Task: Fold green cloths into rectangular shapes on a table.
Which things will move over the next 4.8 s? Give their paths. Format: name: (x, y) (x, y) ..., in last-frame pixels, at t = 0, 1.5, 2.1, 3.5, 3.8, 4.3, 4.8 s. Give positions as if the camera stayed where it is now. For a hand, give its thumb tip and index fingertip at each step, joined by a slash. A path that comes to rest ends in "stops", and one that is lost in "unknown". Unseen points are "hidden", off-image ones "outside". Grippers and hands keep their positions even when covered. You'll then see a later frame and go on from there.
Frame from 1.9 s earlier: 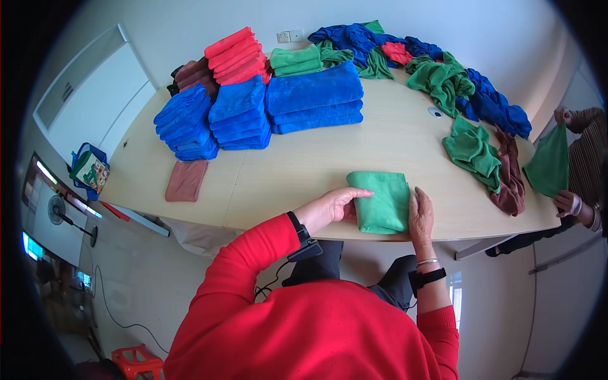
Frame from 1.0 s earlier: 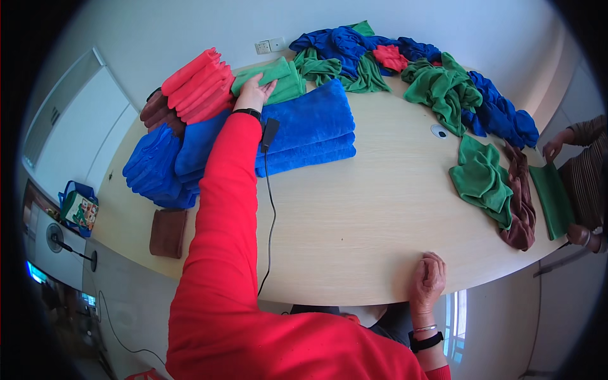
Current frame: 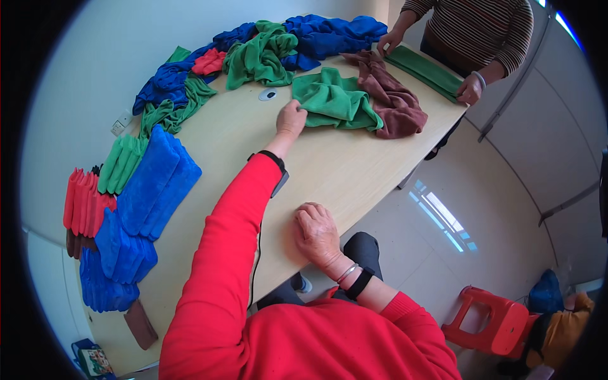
green cloth: (334, 101) (236, 212) (234, 237) (169, 261) (192, 252) (215, 265) (214, 278)
left hand: (303, 108)/(298, 108) (122, 247)/(123, 245) (145, 308)/(142, 301) (83, 292)/(84, 283) (81, 270)/(82, 259) (115, 244)/(119, 244) (209, 255)/(206, 259)
right hand: (300, 223)/(301, 217) (321, 133)/(317, 130) (359, 165)/(352, 161) (357, 77)/(342, 77) (336, 72)/(326, 78) (270, 133)/(274, 138) (216, 244)/(220, 246)

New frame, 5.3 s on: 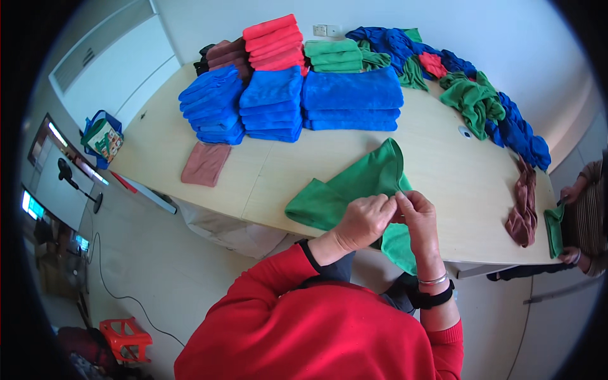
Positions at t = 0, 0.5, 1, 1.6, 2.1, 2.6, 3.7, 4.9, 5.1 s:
green cloth: (356, 185) (371, 195) (379, 195) (474, 165) (460, 180) (471, 145) (367, 184) (391, 192) (384, 192)
left hand: (391, 207)/(395, 203) (385, 129)/(384, 128) (382, 123)/(383, 122) (395, 63)/(393, 62) (415, 63)/(416, 65) (392, 93)/(397, 91) (310, 129)/(315, 125) (335, 226)/(340, 215) (319, 230)/(323, 222)
right hand: (399, 192)/(394, 197) (395, 213)/(395, 209) (438, 221)/(437, 217) (554, 197)/(554, 189) (550, 176)/(546, 169) (520, 184)/(521, 175) (372, 223)/(371, 217) (442, 235)/(445, 219) (440, 238)/(439, 221)

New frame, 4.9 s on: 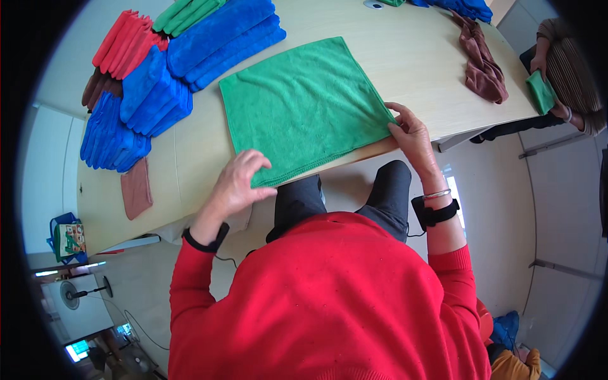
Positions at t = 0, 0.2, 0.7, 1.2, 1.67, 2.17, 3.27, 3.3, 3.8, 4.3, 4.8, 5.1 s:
green cloth: (306, 109) (296, 116) (277, 120) (281, 135) (288, 111) (285, 112) (290, 135) (288, 135) (289, 131) (282, 138) (280, 133) (310, 123)
left hand: (266, 178)/(264, 164) (256, 190)/(252, 180) (247, 186)/(243, 180) (226, 190)/(226, 183) (233, 111)/(231, 108) (237, 151)/(225, 137) (269, 143)/(256, 117) (265, 143)/(251, 118) (237, 135)/(222, 137) (238, 138)/(238, 132) (231, 120)/(236, 109) (273, 83)/(275, 73)
right hand: (393, 128)/(388, 109) (392, 132)/(382, 114) (400, 127)/(390, 115) (402, 131)/(396, 129) (362, 78)/(364, 82) (372, 112)/(377, 101) (307, 117)/(312, 89) (317, 112)/(323, 86) unknown

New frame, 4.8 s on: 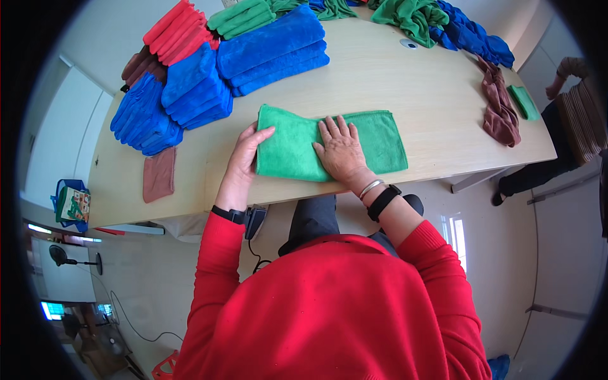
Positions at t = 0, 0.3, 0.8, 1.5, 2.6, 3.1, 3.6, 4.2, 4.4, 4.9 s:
green cloth: (321, 145) (345, 139) (369, 143) (381, 134) (330, 97) outside (224, 7) stops
green cloth: hidden hidden hidden hidden hidden hidden hidden (410, 17) (410, 17) (415, 33)
green cloth: hidden hidden hidden hidden hidden hidden hidden (429, 10) (429, 10) (416, 12)
left hand: (272, 128)/(276, 119) (316, 102)/(317, 94) (386, 126)/(374, 108) (358, 161)/(362, 133) (327, 73)/(329, 75) outside (219, 10)/(225, 12) (393, 32)/(385, 25) (412, 35)/(402, 13) (412, 41)/(408, 36)
right hand: (315, 143)/(322, 121) (326, 169)/(328, 146) (337, 201)/(339, 176) (356, 146)/(360, 125) (408, 137)/(412, 126) (406, 151)/(406, 144) (403, 149)/(405, 142) (427, 148)/(430, 139) (486, 147)/(499, 134) (486, 147)/(498, 135)

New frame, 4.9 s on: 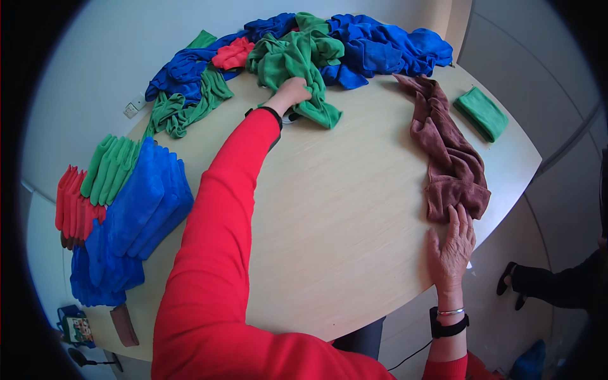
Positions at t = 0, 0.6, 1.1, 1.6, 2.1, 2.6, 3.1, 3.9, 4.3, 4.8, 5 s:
green cloth: (302, 90) (291, 267) (269, 281) (267, 283) (271, 289) (237, 289) (238, 279) (197, 290) (183, 262) (232, 305) (245, 311)
green cloth: (296, 55) (342, 185) (323, 181) (323, 181) (318, 192) (419, 102) (397, 167) stops
left hand: (307, 98)/(302, 91) (260, 259)/(262, 239) (240, 287)/(233, 267) (191, 304)/(191, 293) (246, 305)/(247, 280) (165, 302)/(163, 282) (169, 306)/(162, 299) (79, 261)/(82, 254) (62, 245)/(65, 238) (156, 332)/(158, 329) (167, 340)/(167, 338)
right hand: (437, 232)/(454, 206) (439, 210)/(445, 194) (436, 228)/(434, 215) (584, 262)/(581, 251) (321, 225)/(304, 187) (455, 64)/(458, 57) (371, 222)/(383, 207) (435, 142)/(425, 133) (462, 117)/(451, 101) (423, 277)/(424, 260) (427, 286)/(429, 275)

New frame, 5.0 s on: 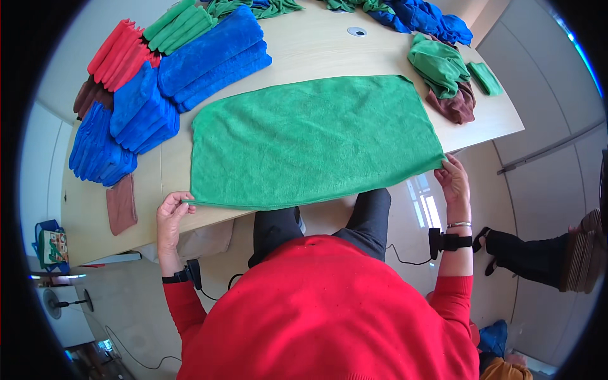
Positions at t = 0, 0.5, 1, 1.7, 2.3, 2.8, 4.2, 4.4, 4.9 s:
green cloth: (313, 141) (312, 141) (309, 120) (302, 140) (306, 164) (298, 141) (293, 116) (298, 103) (329, 20)
left hand: (185, 201)/(186, 198) (183, 182)/(184, 174) (294, 150)/(296, 146) (297, 151)/(295, 146) (296, 136)/(294, 127) (321, 178)/(316, 169) (132, 134)/(123, 127) (149, 82)/(145, 75) outside
right hand: (444, 159)/(444, 155) (449, 161)/(446, 158) (308, 137)/(303, 132) (309, 145)/(299, 130) (310, 135)/(297, 110) (314, 90)/(299, 79) outside outside outside

